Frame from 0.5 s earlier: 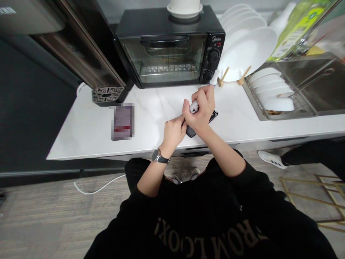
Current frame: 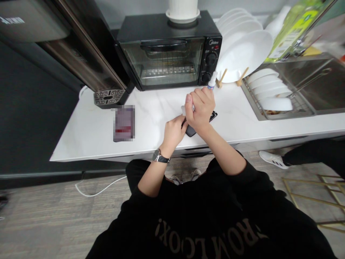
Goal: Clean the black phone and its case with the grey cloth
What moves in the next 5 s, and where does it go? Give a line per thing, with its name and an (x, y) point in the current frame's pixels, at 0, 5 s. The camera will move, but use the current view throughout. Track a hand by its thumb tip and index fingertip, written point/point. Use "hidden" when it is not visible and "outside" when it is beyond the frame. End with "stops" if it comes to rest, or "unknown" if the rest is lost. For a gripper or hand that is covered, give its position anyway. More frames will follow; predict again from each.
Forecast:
grey cloth: (186, 109) (204, 113)
left hand: (186, 121)/(186, 122) (187, 129)/(188, 132)
right hand: (187, 96)/(184, 105) (183, 123)/(176, 116)

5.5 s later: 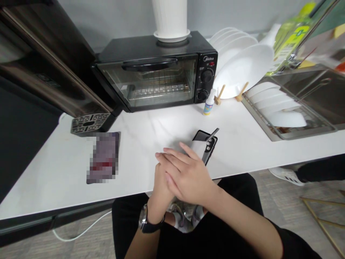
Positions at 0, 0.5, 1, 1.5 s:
black phone: (209, 137) (211, 136) (190, 157) (184, 145)
grey cloth: (199, 148) (204, 143) (221, 136) (236, 130)
left hand: (183, 161)/(186, 162) (185, 159)/(187, 162) (188, 161)/(191, 158) (179, 149)/(174, 152)
right hand: (173, 164)/(164, 152) (178, 157)/(170, 148) (188, 144)/(183, 138) (277, 114)/(233, 121)

